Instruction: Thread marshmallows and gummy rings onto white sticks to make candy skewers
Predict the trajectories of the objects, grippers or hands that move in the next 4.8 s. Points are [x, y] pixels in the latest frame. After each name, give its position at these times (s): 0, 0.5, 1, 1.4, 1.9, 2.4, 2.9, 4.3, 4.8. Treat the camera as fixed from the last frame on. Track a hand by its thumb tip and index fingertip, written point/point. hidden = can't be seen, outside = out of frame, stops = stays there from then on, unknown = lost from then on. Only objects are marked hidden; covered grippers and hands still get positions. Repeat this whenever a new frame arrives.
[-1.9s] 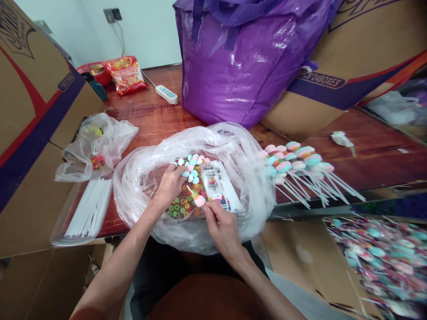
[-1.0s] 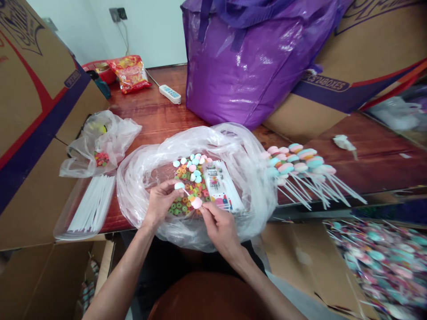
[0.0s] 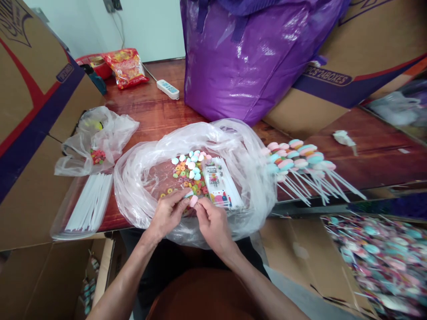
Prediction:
candy skewer with pink marshmallow: [193, 201] [201, 195] [199, 196] [197, 197] [196, 199] [194, 199] [207, 192] [206, 194] [200, 195]
pale blue marshmallow: [189, 195] [194, 187] [192, 188] [189, 189] [188, 192] [188, 194] [203, 185] [201, 187] [194, 189]
left hand: [188, 200]/[193, 190] [174, 177]/[179, 173] [176, 175]/[183, 169] [184, 184]/[181, 176] [183, 189]/[182, 184] [186, 192]/[187, 188] [190, 175]/[193, 167] [190, 177]/[191, 168] [188, 182]/[187, 173]
right hand: [198, 204]/[194, 211] [208, 198]/[205, 208] [207, 199]/[203, 207] [203, 201]/[201, 210] [203, 203]/[200, 211] [200, 202]/[196, 210] [213, 198]/[211, 209] [214, 199]/[210, 208] [207, 200]/[203, 207]

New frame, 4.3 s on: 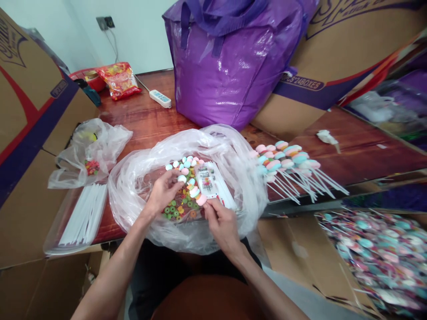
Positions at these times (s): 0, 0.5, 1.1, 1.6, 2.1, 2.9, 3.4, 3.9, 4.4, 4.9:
candy skewer with pink marshmallow: [199, 198] [194, 200] [191, 200] [188, 196] [233, 174] [264, 153] stops
pale blue marshmallow: [194, 192] [188, 194] [186, 195] [186, 193] [228, 169] hidden hidden hidden hidden hidden
white marshmallow: [181, 179] [179, 183] [181, 187] [183, 189] [222, 163] [257, 146] stops
printed packet of white sticks: [213, 184] [213, 184] [213, 184] [213, 184] [213, 184] [219, 179] [220, 185] [225, 183] [217, 180] [218, 183]
blue marshmallow: hidden hidden hidden hidden hidden [166, 173] [189, 180] [177, 184] [165, 188] [173, 187]
left hand: [184, 183]/[184, 174] [181, 187]/[180, 179] [179, 189]/[181, 184] [182, 192]/[182, 188] [177, 179]/[176, 174] [169, 174]/[168, 170] [190, 184]/[192, 178] [181, 185]/[178, 184] [171, 190]/[166, 187] [176, 189]/[175, 185]
right hand: [206, 204]/[204, 212] [201, 205]/[197, 212] [198, 204]/[196, 213] [194, 202]/[186, 204] [245, 182]/[238, 189] [217, 196]/[212, 196] [237, 193]/[229, 192] [234, 204]/[236, 206] [224, 196]/[220, 198] [233, 200]/[237, 213]

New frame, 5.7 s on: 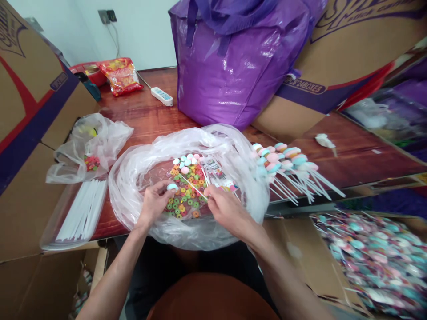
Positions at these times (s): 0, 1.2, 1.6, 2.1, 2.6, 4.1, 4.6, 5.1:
blue marshmallow: [172, 187] [170, 183] [187, 193] [193, 194] [184, 193] [197, 188] stops
white skewer stick: [194, 188] [177, 197] [191, 198] [195, 199] [187, 198] [199, 191] stops
left hand: [177, 190]/[175, 184] [171, 186]/[171, 178] [187, 198]/[190, 189] [173, 179]/[180, 175] [178, 182]/[175, 177] [176, 171]/[178, 168] [177, 159]/[180, 161] [182, 166]/[181, 163]
right hand: [211, 199]/[206, 200] [184, 205]/[174, 199] [194, 203]/[184, 196] [202, 207]/[193, 200] [194, 207]/[184, 198] [205, 201]/[200, 202] stops

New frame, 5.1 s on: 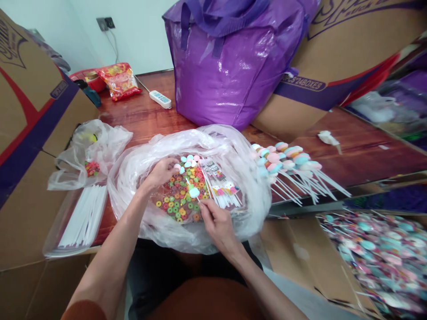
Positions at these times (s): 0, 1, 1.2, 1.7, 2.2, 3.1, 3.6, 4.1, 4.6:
blue marshmallow: [194, 192] [183, 199] [182, 200] [179, 200] [182, 199] [185, 197] [181, 198] [181, 204] [182, 199]
white skewer stick: [196, 196] [185, 202] [185, 203] [182, 204] [184, 203] [186, 200] [183, 201] [183, 206] [184, 201]
pink marshmallow: [177, 166] [172, 183] [173, 185] [171, 190] [179, 192] [180, 188] [175, 189] [174, 197] [177, 190]
left hand: [181, 170]/[180, 166] [174, 186]/[173, 177] [176, 188]/[175, 181] [171, 195]/[171, 186] [176, 198]/[177, 190] [166, 182]/[170, 181] [170, 185]/[169, 179] [172, 196]/[170, 192] [174, 183]/[176, 183]
right hand: [203, 206]/[198, 207] [192, 210]/[187, 213] [192, 209]/[187, 217] [189, 210]/[184, 214] [189, 208]/[183, 212] [192, 206]/[188, 211] [188, 208]/[184, 211] [191, 212]/[186, 218] [189, 205]/[185, 214]

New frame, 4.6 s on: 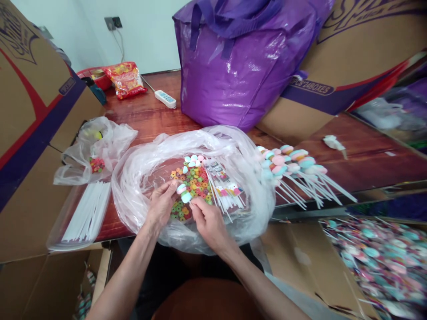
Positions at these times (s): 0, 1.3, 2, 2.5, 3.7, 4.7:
blue marshmallow: [186, 197] [202, 193] [194, 199] [191, 200] [191, 199] hidden
white skewer stick: [188, 200] [203, 195] [195, 201] [192, 201] [192, 200] hidden
pink marshmallow: [181, 188] [198, 183] [188, 190] [185, 191] [188, 191] hidden
blue marshmallow: hidden [194, 160] [176, 180] [175, 180] [186, 185] hidden
left hand: [180, 182]/[181, 182] [194, 166]/[196, 164] [177, 183]/[176, 174] [177, 182]/[176, 174] [179, 189]/[181, 183] [187, 160]/[194, 158]
right hand: [194, 204]/[189, 213] [206, 199]/[204, 207] [198, 205]/[197, 212] [197, 206]/[194, 213] [192, 203]/[189, 211] [257, 177]/[248, 179]

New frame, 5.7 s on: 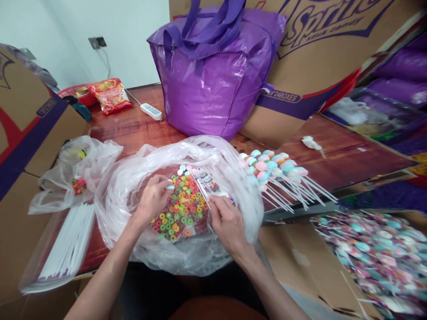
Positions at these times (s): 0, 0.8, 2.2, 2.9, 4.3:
blue marshmallow: [169, 188] [175, 200] [172, 207] [193, 209] [186, 206]
white skewer stick: [205, 197] [189, 207] [178, 216] [193, 211] [188, 211]
left hand: [170, 189]/[175, 186] [173, 202]/[179, 199] [171, 210]/[173, 202] [174, 173]/[177, 172] [175, 195]/[172, 197]
right hand: [212, 202]/[205, 200] [199, 215]/[193, 217] [186, 224]/[177, 222] [201, 218]/[194, 218] [195, 214]/[188, 215]

